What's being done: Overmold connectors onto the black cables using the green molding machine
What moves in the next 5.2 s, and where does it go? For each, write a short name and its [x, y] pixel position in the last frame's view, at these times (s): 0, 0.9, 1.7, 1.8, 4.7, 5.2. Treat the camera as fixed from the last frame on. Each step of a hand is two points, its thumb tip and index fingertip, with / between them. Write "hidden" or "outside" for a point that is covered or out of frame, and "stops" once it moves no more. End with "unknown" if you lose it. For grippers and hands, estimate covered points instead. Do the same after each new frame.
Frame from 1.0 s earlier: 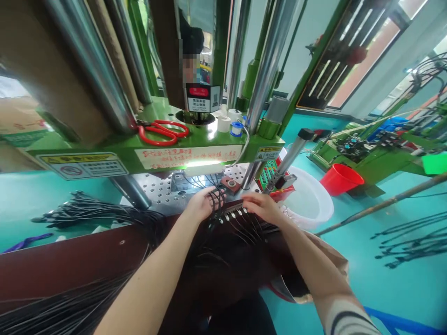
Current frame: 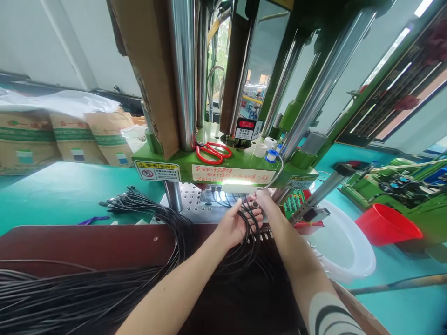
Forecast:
bunch of black cables with molded ends: [248, 223] [103, 227] [149, 215] hidden hidden hidden
metal connector holder bar: hidden [238, 211] [241, 220] [238, 220] hidden hidden
metal connector holder bar: [264, 231] [264, 231] [264, 231] [245, 237] hidden hidden
bunch of black cables with metal plugs: [267, 256] [267, 256] [267, 256] [267, 256] [232, 222] [235, 225]
left hand: [243, 202]/[253, 205] [116, 210]/[115, 223] [149, 206]/[142, 222] [165, 222]/[163, 219] [224, 192]/[222, 194] [213, 196]/[215, 192]
right hand: [250, 178]/[247, 179] [265, 201]/[262, 205] [272, 223]/[264, 220] [276, 233]/[266, 229] [243, 191]/[240, 192] [243, 192]/[241, 192]

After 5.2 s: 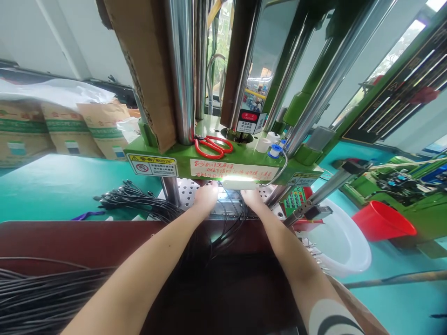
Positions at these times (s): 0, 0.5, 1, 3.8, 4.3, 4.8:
left hand: [212, 192]/[214, 188] [222, 190]/[220, 187] [220, 188]/[221, 186] unknown
right hand: [243, 188]/[241, 188] [238, 185]/[234, 181] [238, 186]/[233, 184] [229, 189]/[230, 187] [217, 192]/[221, 186] [232, 188]/[232, 187]

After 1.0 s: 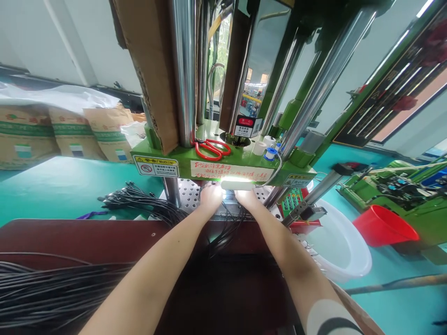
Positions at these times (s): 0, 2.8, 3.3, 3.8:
right hand: [237, 188]/[232, 187] [228, 191]/[229, 189] [216, 194]/[220, 189] [231, 190]/[231, 189]

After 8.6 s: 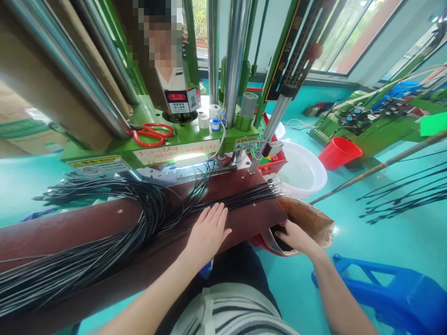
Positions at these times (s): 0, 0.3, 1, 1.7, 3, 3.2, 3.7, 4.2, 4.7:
metal connector holder bar: [219, 172] [219, 172] [219, 172] [219, 172] [224, 180] [231, 188] [238, 188] [240, 185] [237, 188]
bunch of black cables with metal plugs: hidden [247, 197] [245, 198] [236, 231] [220, 225] [223, 227] [231, 229] stops
left hand: [229, 226]/[229, 209] [230, 211]/[227, 212] [230, 210]/[228, 213] [234, 225]/[239, 228] [222, 201]/[223, 207] [233, 204]/[227, 209] [242, 209]/[238, 214] unknown
right hand: [279, 231]/[272, 223] [279, 246]/[269, 234] [263, 197]/[260, 194] [225, 220]/[206, 219] [235, 184]/[232, 182] [242, 201]/[240, 201] [248, 198]/[240, 195] stops

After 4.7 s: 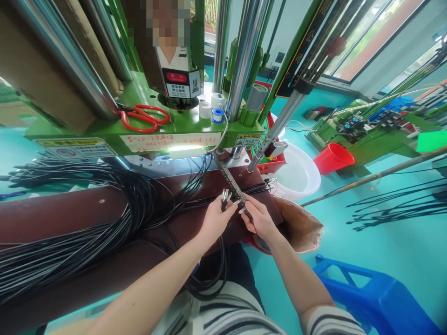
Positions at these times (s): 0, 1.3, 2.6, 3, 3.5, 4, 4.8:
metal connector holder bar: [234, 187] [225, 190] [225, 190] [225, 191] [222, 192] [219, 195] [221, 197]
bunch of black cables with metal plugs: [221, 233] [217, 235] [218, 238] [216, 239] [215, 240] [213, 243] [214, 243]
left hand: [236, 204]/[230, 207] [229, 203]/[226, 209] [225, 201]/[222, 210] [217, 195]/[218, 203] [216, 197]/[214, 204] [213, 197]/[210, 207] [206, 196]/[197, 217]
right hand: [246, 201]/[239, 192] [240, 208]/[233, 197] [244, 208]/[235, 198] [243, 209]/[235, 199] [242, 210]/[233, 200] [239, 212]/[231, 202] [244, 213]/[233, 204]

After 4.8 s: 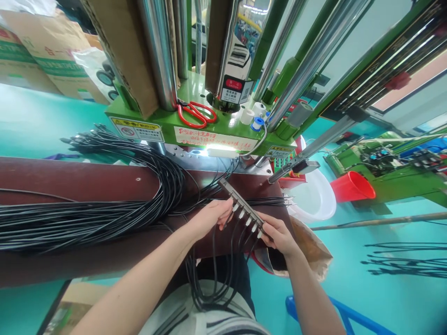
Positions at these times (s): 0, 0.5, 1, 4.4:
left hand: [233, 198]/[220, 217] [236, 211]/[228, 218] [239, 223]/[234, 234] [187, 170]/[191, 171]
right hand: [263, 224]/[252, 212] [261, 225]/[250, 212] [259, 227]/[248, 212] [249, 173]/[247, 172]

